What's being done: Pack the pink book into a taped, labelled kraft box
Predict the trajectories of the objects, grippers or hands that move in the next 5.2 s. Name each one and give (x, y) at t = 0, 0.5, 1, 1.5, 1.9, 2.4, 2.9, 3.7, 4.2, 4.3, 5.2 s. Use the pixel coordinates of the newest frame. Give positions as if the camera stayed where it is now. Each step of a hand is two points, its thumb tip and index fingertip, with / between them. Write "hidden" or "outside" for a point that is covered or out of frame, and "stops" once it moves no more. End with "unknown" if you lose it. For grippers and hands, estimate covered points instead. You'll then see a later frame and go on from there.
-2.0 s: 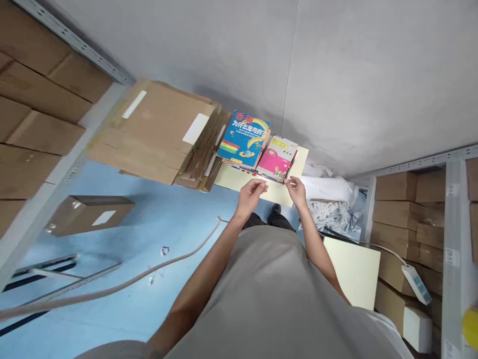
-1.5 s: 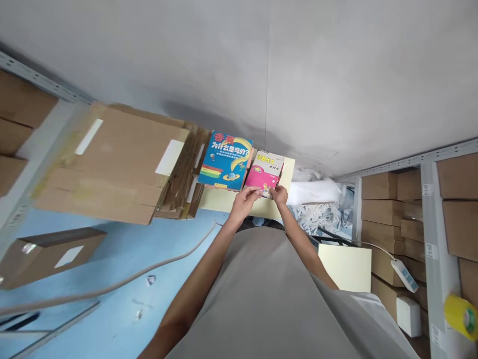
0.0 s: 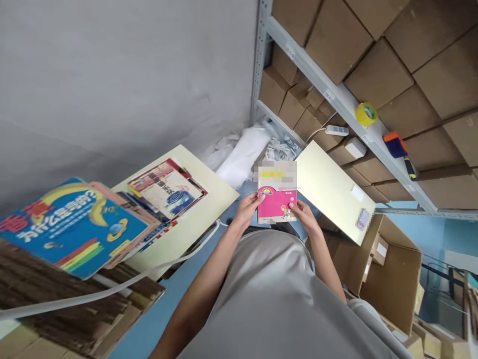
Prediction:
pink and grey book: (277, 193) (344, 178) (359, 175) (374, 175) (373, 177) (377, 172) (369, 176) (364, 176) (368, 167) (374, 167) (369, 178)
left hand: (266, 195)/(266, 194) (328, 178)/(318, 178) (350, 176)/(337, 173) (355, 186)/(353, 180) (356, 175)/(345, 177) (359, 189)/(358, 186) (354, 175)/(342, 177) (342, 170)/(338, 177) (356, 176)/(347, 171) (356, 181)/(352, 176) (347, 173)/(341, 170)
right hand: (289, 204)/(287, 202) (345, 189)/(335, 188) (354, 185)/(348, 185) (365, 179)/(356, 178) (367, 181)/(356, 179) (365, 178)/(354, 178) (366, 182)/(356, 180) (368, 180)/(355, 180) (356, 176)/(349, 175) (354, 173)/(347, 173) (365, 184)/(360, 179)

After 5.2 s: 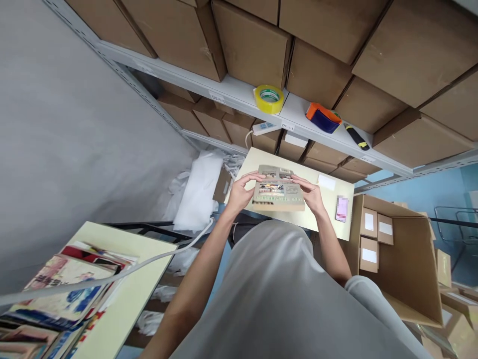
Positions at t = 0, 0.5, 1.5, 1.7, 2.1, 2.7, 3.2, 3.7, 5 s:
pink and grey book: (278, 188) (275, 181) (296, 167) (283, 175) (276, 177) (272, 181) (269, 175) (267, 173) (262, 165)
left hand: (265, 185)/(260, 183) (258, 181)/(253, 180) (297, 188)/(304, 177) (274, 180)/(277, 169) (265, 188)/(259, 183) (266, 184)/(263, 181) (246, 180)/(242, 170) (249, 182)/(247, 173) (238, 178)/(241, 179)
right hand: (292, 190)/(291, 182) (292, 184)/(293, 179) (290, 185)/(287, 183) (293, 186)/(295, 179) (288, 191)/(285, 183) (284, 195)/(279, 187) (287, 197)/(285, 180) (286, 196)/(283, 179) (288, 196)/(282, 170)

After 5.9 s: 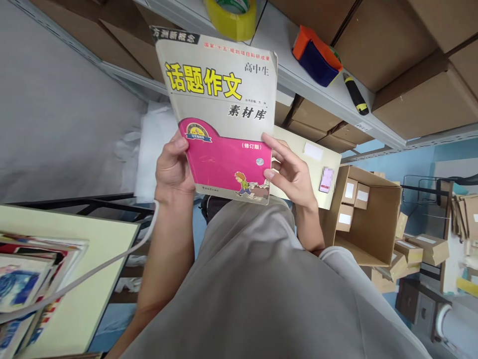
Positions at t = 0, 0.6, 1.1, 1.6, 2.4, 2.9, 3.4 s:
pink and grey book: (223, 118) (247, 152) (233, 142) (226, 137) stops
left hand: (191, 138)/(196, 128) (229, 159)/(225, 148) (223, 158)/(222, 145) (161, 171)/(162, 167) (155, 190)/(140, 198) (161, 190)/(155, 196) (158, 191)/(153, 198)
right hand: (261, 171)/(253, 134) (255, 162)/(260, 155) (242, 152)/(243, 148) (176, 143)/(180, 140) (166, 157)/(165, 159) (193, 155)/(198, 156) (176, 162)/(180, 163)

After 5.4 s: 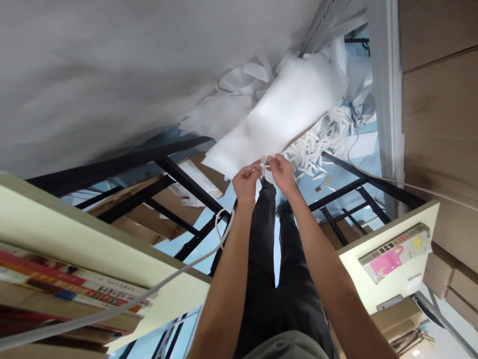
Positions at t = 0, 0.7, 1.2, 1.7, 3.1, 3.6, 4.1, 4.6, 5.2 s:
white foam wrapping sheet: (273, 115) (266, 135) (260, 181) (342, 221) (406, 318) (382, 281) (385, 288) (382, 283) (384, 282)
right hand: (264, 152)/(268, 165) (266, 160)/(269, 169) (291, 192)/(297, 205) (402, 226)/(388, 228) unknown

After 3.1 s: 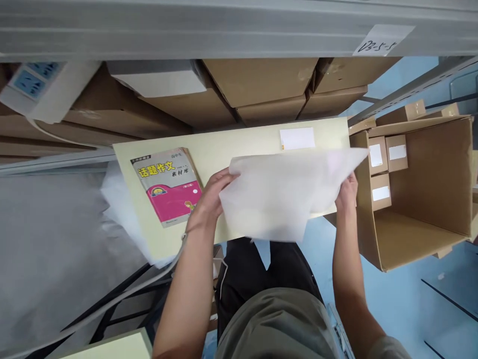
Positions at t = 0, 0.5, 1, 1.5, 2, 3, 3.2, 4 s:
pink and grey book: (169, 185) (169, 185) (169, 185) (169, 185) (169, 185) (170, 186) (176, 184) (84, 225)
white foam wrapping sheet: (288, 191) (295, 174) (292, 179) (288, 179) (286, 176) (239, 185) (247, 189) (240, 195)
left hand: (240, 175)/(239, 173) (247, 169)/(243, 166) (255, 190)/(233, 174) (247, 186)/(240, 180) (239, 186)/(245, 194) (168, 211)/(142, 213) (180, 209)/(156, 212) (104, 258)/(101, 266)

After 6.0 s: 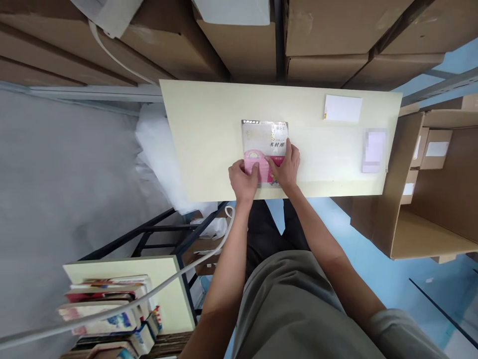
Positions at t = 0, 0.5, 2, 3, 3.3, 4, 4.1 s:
pink and grey book: (265, 154) (274, 147) (307, 152) (193, 157) (230, 139) (242, 150) (243, 151)
white foam wrapping sheet: (299, 158) (309, 153) (319, 152) (205, 154) (226, 141) (242, 152) (242, 153)
left hand: (256, 164)/(246, 159) (283, 172)/(275, 162) (297, 158)/(293, 155) (189, 170)/(180, 161) (245, 159)/(237, 148) (232, 163)/(223, 159) (230, 161)/(223, 158)
right hand: (268, 153)/(286, 135) (280, 153)/(287, 142) (330, 149)/(325, 151) (223, 162)/(220, 154) (246, 152)/(245, 146) (266, 158)/(263, 153) (267, 158)/(263, 154)

